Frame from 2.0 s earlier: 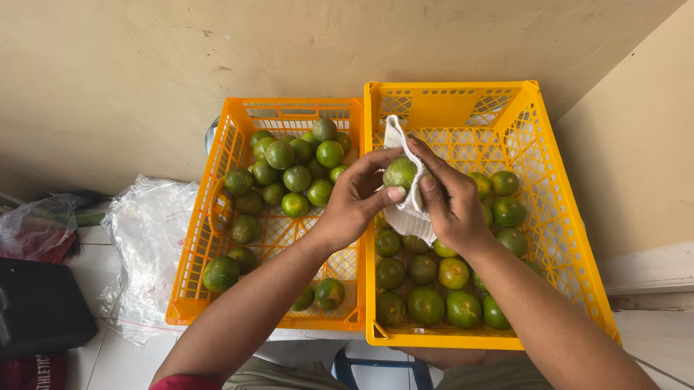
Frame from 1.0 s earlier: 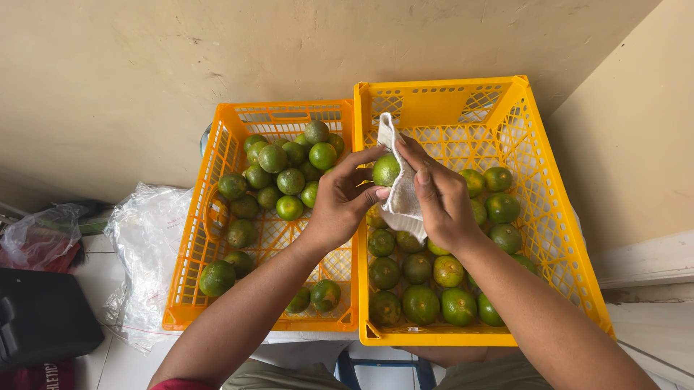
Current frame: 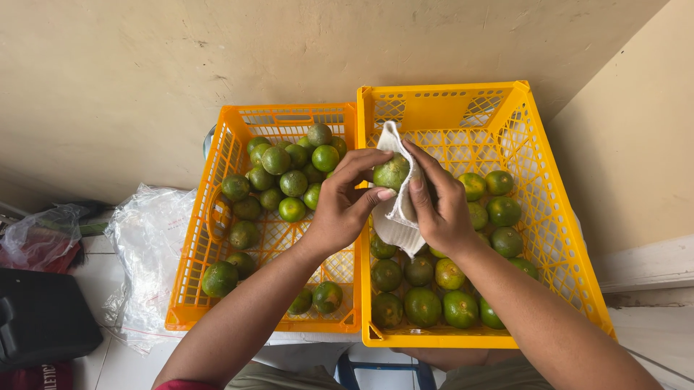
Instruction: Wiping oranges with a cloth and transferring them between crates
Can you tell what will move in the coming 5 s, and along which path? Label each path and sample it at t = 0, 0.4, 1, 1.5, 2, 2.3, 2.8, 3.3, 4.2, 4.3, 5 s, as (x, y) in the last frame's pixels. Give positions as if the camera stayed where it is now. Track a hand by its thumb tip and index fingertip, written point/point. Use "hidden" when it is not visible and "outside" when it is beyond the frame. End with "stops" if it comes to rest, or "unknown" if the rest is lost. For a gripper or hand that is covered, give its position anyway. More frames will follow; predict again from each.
green orange: (391, 172) (386, 167) (392, 179) (392, 177) (393, 183) (376, 176) (379, 174) (380, 177) (378, 178) (379, 176) (389, 172)
white cloth with black lettering: (398, 204) (400, 189) (401, 207) (397, 203) (400, 207) (393, 195) (393, 194) (392, 192) (394, 192) (394, 192) (395, 207)
left hand: (387, 185)/(386, 152) (386, 183)/(384, 142) (390, 194)/(390, 156) (387, 188)/(392, 152) (387, 194)/(396, 160) (371, 172)/(379, 154) (368, 168)/(379, 152) (370, 177)/(380, 157) (364, 170)/(370, 151) (373, 180)/(381, 156) (376, 183)/(374, 149)
right hand: (418, 177)/(406, 137) (399, 187)/(395, 154) (419, 176)/(401, 145) (411, 181)/(402, 145) (421, 172)/(404, 141) (385, 196)/(387, 152) (389, 195)/(391, 153) (389, 196)/(388, 158) (382, 203)/(385, 160) (384, 199)/(388, 156) (403, 185)/(404, 144)

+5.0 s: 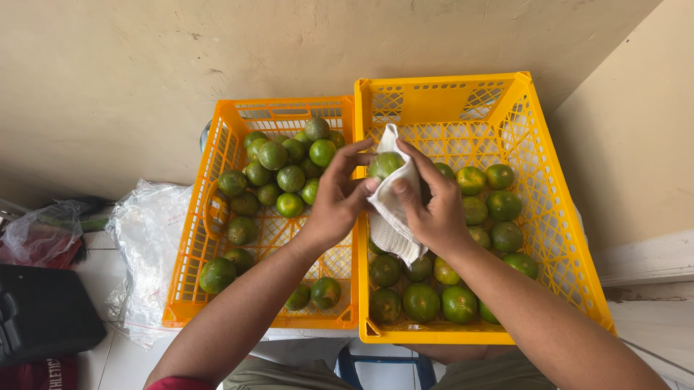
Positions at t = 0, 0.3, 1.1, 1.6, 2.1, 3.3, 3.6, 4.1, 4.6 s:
green orange: (386, 168) (385, 168) (370, 174) (370, 177) (369, 175) (382, 168) (374, 170) (377, 166) (381, 167)
white cloth with black lettering: (393, 204) (391, 206) (389, 190) (388, 189) (387, 190) (395, 190) (389, 187) (395, 187) (394, 202)
left hand: (374, 179)/(371, 144) (376, 179)/(381, 155) (351, 160)/(364, 154) (355, 165)/(370, 158) (352, 166)/(365, 158) (378, 181)/(381, 148) (360, 167)/(369, 149) (367, 171)/(374, 143) (374, 179)/(374, 143)
right hand: (400, 181)/(401, 139) (397, 185)/(398, 144) (377, 198)/(377, 155) (376, 200)/(377, 159) (375, 201)/(374, 163) (389, 188)/(394, 143) (382, 193)/(387, 144) (381, 195)/(392, 143) (393, 189)/(399, 144)

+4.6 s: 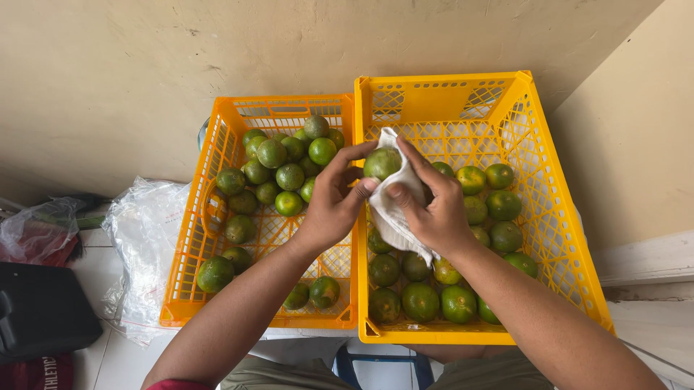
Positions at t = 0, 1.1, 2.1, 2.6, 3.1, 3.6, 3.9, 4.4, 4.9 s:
white cloth with black lettering: (395, 202) (392, 193) (394, 184) (395, 188) (395, 187) (395, 190) (392, 206) stops
left hand: (374, 178)/(374, 141) (371, 172)/(377, 152) (370, 170)/(374, 155) (367, 170)/(379, 147) (373, 173)/(379, 149) (369, 173)/(372, 149) (379, 184)/(382, 150) (375, 176)/(382, 156) (364, 164)/(380, 164)
right hand: (394, 188)/(400, 143) (381, 195)/(387, 147) (382, 191)/(387, 142) (382, 195)/(391, 145) (384, 195)/(397, 143) (388, 188)/(397, 136) (399, 184)/(397, 144) (393, 188)/(394, 144) (395, 180)/(392, 145)

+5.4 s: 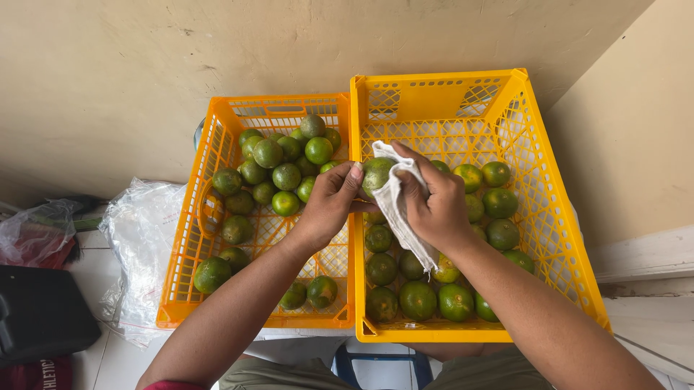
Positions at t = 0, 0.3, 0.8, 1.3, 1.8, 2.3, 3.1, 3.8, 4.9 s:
green orange: (378, 175) (378, 175) (379, 173) (382, 173) (381, 170) (378, 167) (371, 178) (365, 164) (384, 180)
white cloth with black lettering: (397, 204) (393, 202) (393, 210) (392, 206) (392, 203) (395, 187) (388, 183) (398, 187) (415, 189)
left hand: (362, 165)/(377, 180) (363, 166)/(378, 175) (384, 191)/(383, 155) (381, 189)/(387, 152) (373, 184)/(381, 147) (373, 178)/(376, 148) (357, 171)/(366, 160) (347, 162)/(354, 150) (381, 187)/(376, 163)
right hand: (403, 169)/(393, 138) (398, 172)/(388, 143) (398, 178)/(390, 145) (405, 179)/(401, 145) (396, 185)/(398, 149) (386, 182)/(386, 141) (358, 232)/(382, 156) (389, 192)/(403, 158) (409, 157)/(411, 155)

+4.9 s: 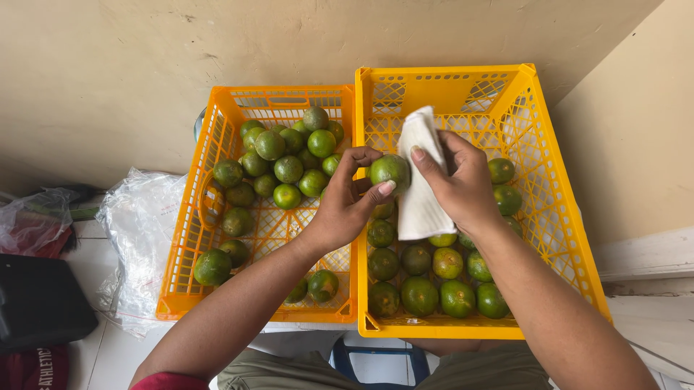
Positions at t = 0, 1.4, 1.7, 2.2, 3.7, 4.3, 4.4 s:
green orange: (389, 174) (386, 167) (371, 167) (368, 164) (378, 166) stops
white cloth with black lettering: (421, 184) (395, 194) (392, 186) (389, 188) (395, 190) (398, 197) (399, 198)
left hand: (386, 182)/(381, 157) (381, 179)/(379, 146) (354, 155)/(367, 147) (350, 154)/(365, 148) (370, 169)/(379, 142) stops
right hand: (415, 151)/(416, 149) (408, 167)/(392, 131) (386, 184)/(381, 139) (382, 190)/(382, 151) (385, 189)/(394, 142) (407, 167)/(397, 146) (407, 169)/(399, 148)

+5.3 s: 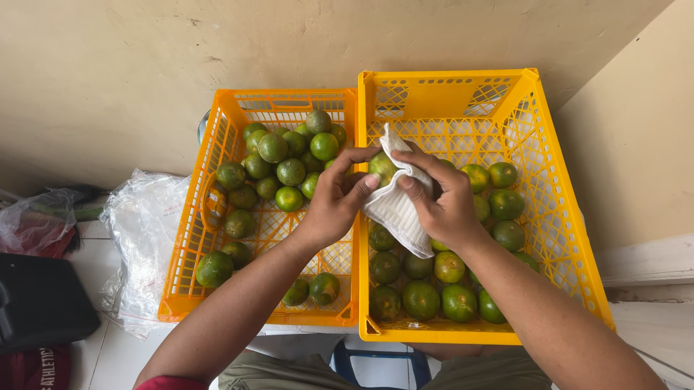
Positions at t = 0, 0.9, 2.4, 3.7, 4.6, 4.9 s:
green orange: (383, 169) (383, 171) (384, 164) (382, 172) (276, 114) (303, 120)
white cloth with black lettering: (397, 199) (397, 202) (395, 199) (399, 193) (373, 155) (352, 183)
left hand: (375, 177)/(380, 152) (369, 168)/(379, 150) (378, 174)/(376, 145) (389, 192)/(370, 160) (287, 120)/(250, 113) (316, 125)/(279, 115)
right hand: (403, 176)/(395, 156) (400, 178)/(398, 153) (394, 186)/(399, 146) (383, 184)/(388, 136) (373, 199)/(347, 184) (361, 201)/(349, 179)

